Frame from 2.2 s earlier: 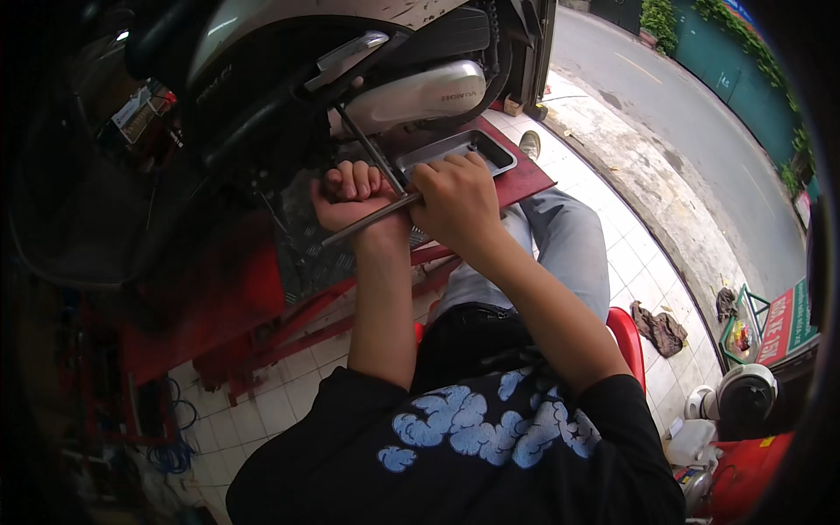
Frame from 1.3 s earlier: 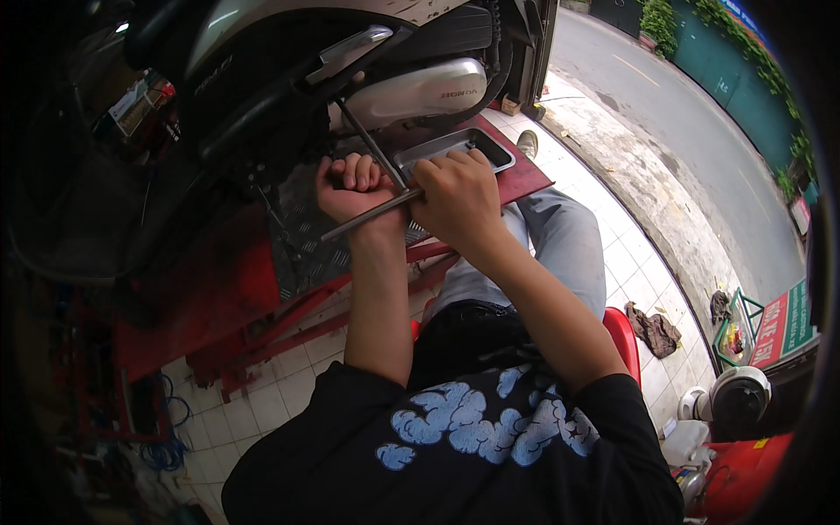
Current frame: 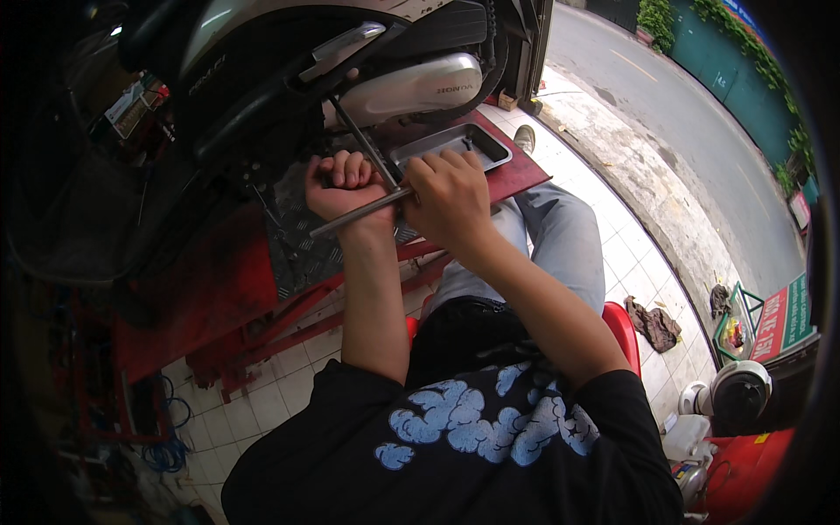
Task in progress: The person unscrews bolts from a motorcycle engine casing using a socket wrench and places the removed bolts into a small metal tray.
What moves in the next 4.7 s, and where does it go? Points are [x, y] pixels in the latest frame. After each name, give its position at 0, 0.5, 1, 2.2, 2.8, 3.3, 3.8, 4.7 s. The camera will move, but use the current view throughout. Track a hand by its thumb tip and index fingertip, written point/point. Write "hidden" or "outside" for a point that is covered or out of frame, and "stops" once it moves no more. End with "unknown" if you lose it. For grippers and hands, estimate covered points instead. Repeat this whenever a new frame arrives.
metal T-handle socket wrench: [395, 190] [392, 197] [393, 154] [394, 184] [404, 181] [406, 183] [407, 180] [393, 182]
left hand: [317, 154]/[325, 173] [309, 143]/[322, 167] [297, 172]/[336, 179] [288, 163]/[331, 189] [303, 160]/[341, 189] [295, 162]/[317, 98] [301, 151]/[304, 74] [286, 160]/[319, 193]
right hand: [411, 190]/[421, 186] [409, 202]/[414, 198] [417, 159]/[422, 151] [415, 194]/[416, 192] [414, 185]/[420, 174] [415, 185]/[419, 166] [408, 183]/[412, 114] [413, 189]/[424, 187]

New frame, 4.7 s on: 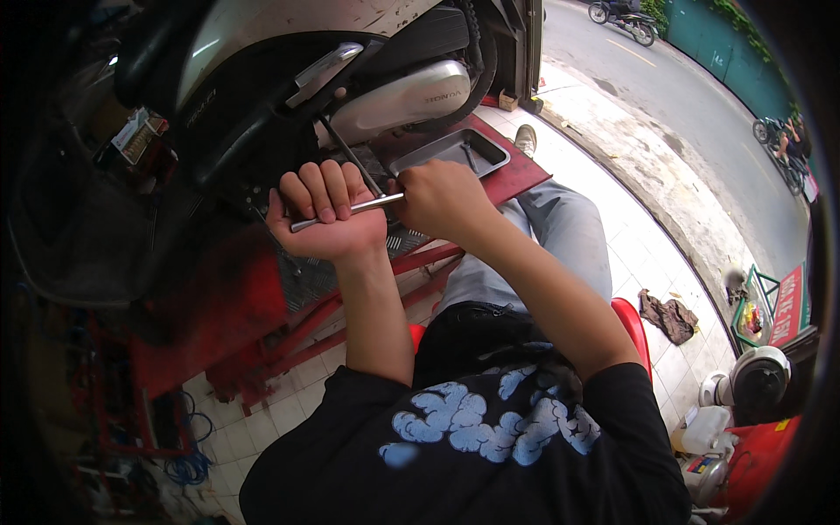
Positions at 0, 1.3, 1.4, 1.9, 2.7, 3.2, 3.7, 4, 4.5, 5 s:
metal T-handle socket wrench: [379, 197] [383, 209] [389, 202] [381, 163] [379, 150] [381, 181] [415, 162] [384, 152] [373, 200] [357, 211]
left hand: [274, 187]/[307, 215] [289, 158]/[313, 204] [274, 173]/[307, 211] [273, 197]/[306, 219] [273, 197]/[318, 209] [254, 196]/[302, 219] [325, 167]/[347, 196] [287, 180]/[313, 210] [267, 161]/[295, 199] [275, 152]/[300, 197]
right hand: [403, 201]/[415, 198] [391, 218]/[401, 223] [403, 197]/[417, 204] [401, 133]/[417, 132] [410, 132]/[413, 127] [410, 182]/[413, 176] [441, 155]/[440, 149] [400, 119]/[414, 110] [392, 214]/[396, 207] [354, 239]/[359, 239]

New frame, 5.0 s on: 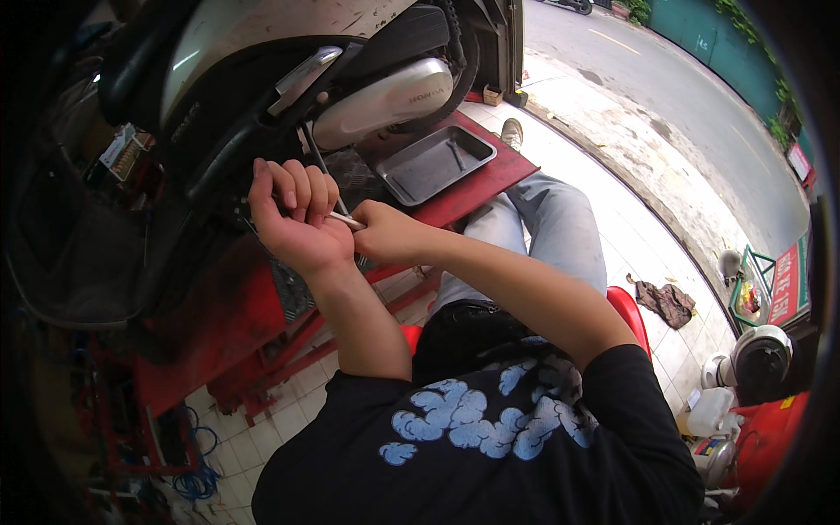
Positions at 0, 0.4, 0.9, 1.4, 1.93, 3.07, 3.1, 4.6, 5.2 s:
metal T-handle socket wrench: [344, 215] [358, 218] [383, 222] [394, 223] [325, 147] [333, 137] [330, 138] [362, 187] [387, 201]
left hand: [258, 163]/[285, 206] [289, 155]/[305, 204] [327, 152]/[334, 206] [354, 144]/[350, 201] [351, 137]/[355, 191] [269, 201]/[302, 217] [269, 204]/[300, 216] [236, 215]/[295, 231] [349, 124]/[355, 180]
right hand: [343, 243]/[349, 243] [348, 243]/[354, 241] [368, 241]/[369, 240] [370, 239]/[376, 238] [363, 239]/[370, 240] [334, 91]/[346, 83] [327, 91]/[339, 83] [394, 194]/[403, 187] [378, 215]/[375, 213]

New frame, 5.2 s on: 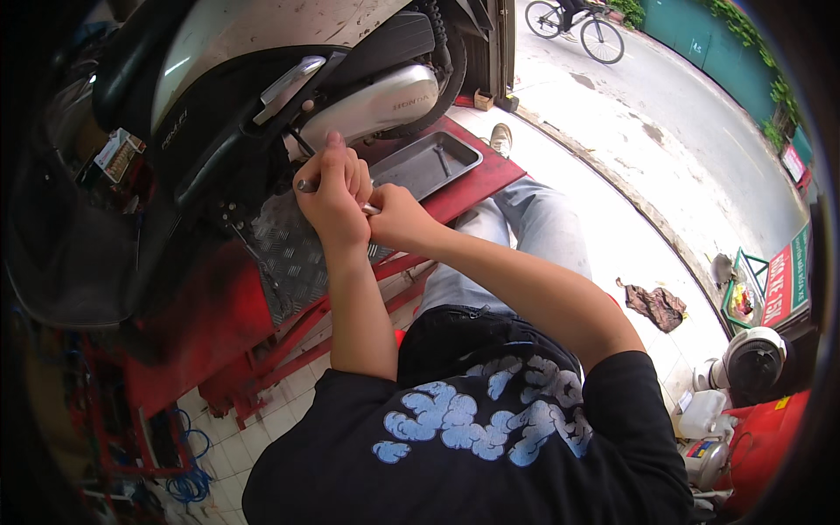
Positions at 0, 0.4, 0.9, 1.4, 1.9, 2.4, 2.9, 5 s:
metal T-handle socket wrench: [367, 207] [353, 197] [335, 149] [341, 156] [326, 126] [316, 196] [320, 214] [354, 209]
left hand: [328, 133]/[335, 188] [259, 192]/[299, 219] [234, 223]/[289, 214] [378, 180]/[370, 192] [379, 175]/[382, 164] [231, 189]/[277, 169] [237, 196]/[265, 229] [314, 133]/[323, 187]
right hand: [361, 221]/[358, 219] [374, 190]/[375, 183] [359, 113]/[369, 108] [331, 103]/[316, 83] [327, 152]/[326, 140] [323, 204]/[322, 165] [333, 204]/[364, 228] [356, 209]/[353, 224]

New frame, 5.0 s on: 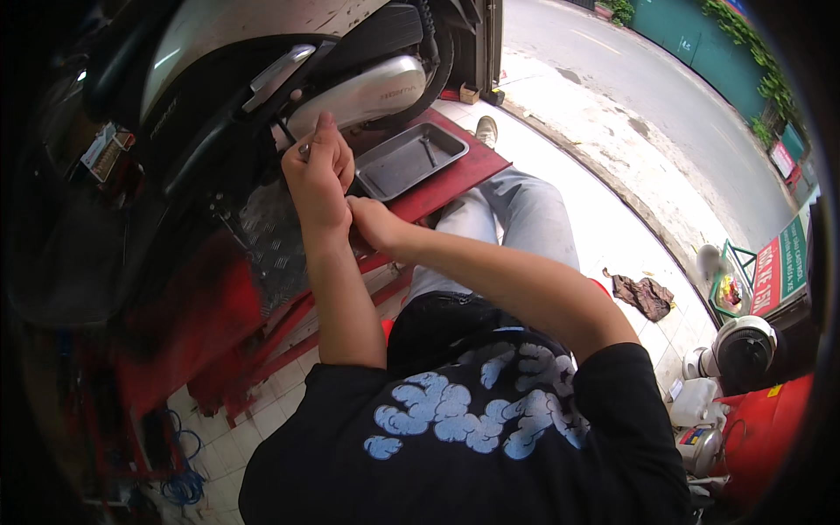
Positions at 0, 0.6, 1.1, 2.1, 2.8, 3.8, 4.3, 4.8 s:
metal T-handle socket wrench: [344, 194] [307, 165] [324, 159] [339, 164] [350, 162] [303, 185] [323, 160] [326, 195]
left hand: [306, 116]/[314, 170] [238, 198]/[272, 205] [251, 191]/[286, 199] [243, 197]/[218, 163] [245, 184]/[217, 141] [210, 220]/[213, 161] [233, 206]/[239, 140] [270, 132]/[259, 115]
right hand: [345, 196]/[342, 211] [312, 118]/[349, 127] [327, 114]/[368, 123] [330, 123]/[322, 86] [348, 124]/[340, 82] [311, 142]/[345, 149] [315, 119]/[350, 118] [334, 187]/[331, 206]

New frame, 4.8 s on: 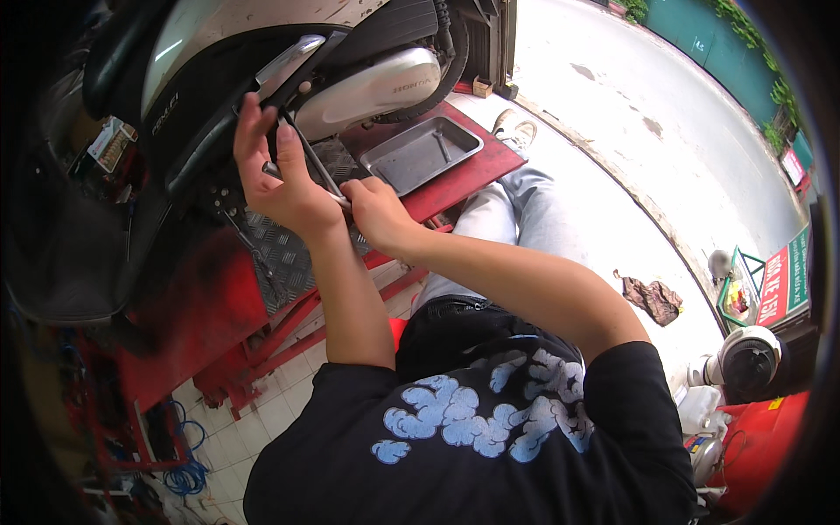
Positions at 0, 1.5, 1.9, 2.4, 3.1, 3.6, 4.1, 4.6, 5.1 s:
metal T-handle socket wrench: [336, 194] [348, 181] [331, 203] [350, 199] [341, 181] [346, 188] [351, 188] [358, 189] [358, 188]
left hand: [275, 130]/[264, 110] [237, 186]/[290, 192] [283, 108]/[309, 159] [261, 127]/[303, 174] [243, 172]/[281, 189] [252, 146]/[291, 167] [269, 136]/[301, 160] [267, 139]/[305, 166] [285, 126]/[318, 154]
right hand: [345, 185]/[341, 203] [356, 144]/[372, 153] [333, 197]/[327, 221] [358, 183]/[354, 206] [355, 146]/[365, 158] [353, 182]/[356, 189] [351, 175]/[353, 205] [372, 166]/[379, 200] [370, 168]/[379, 198]

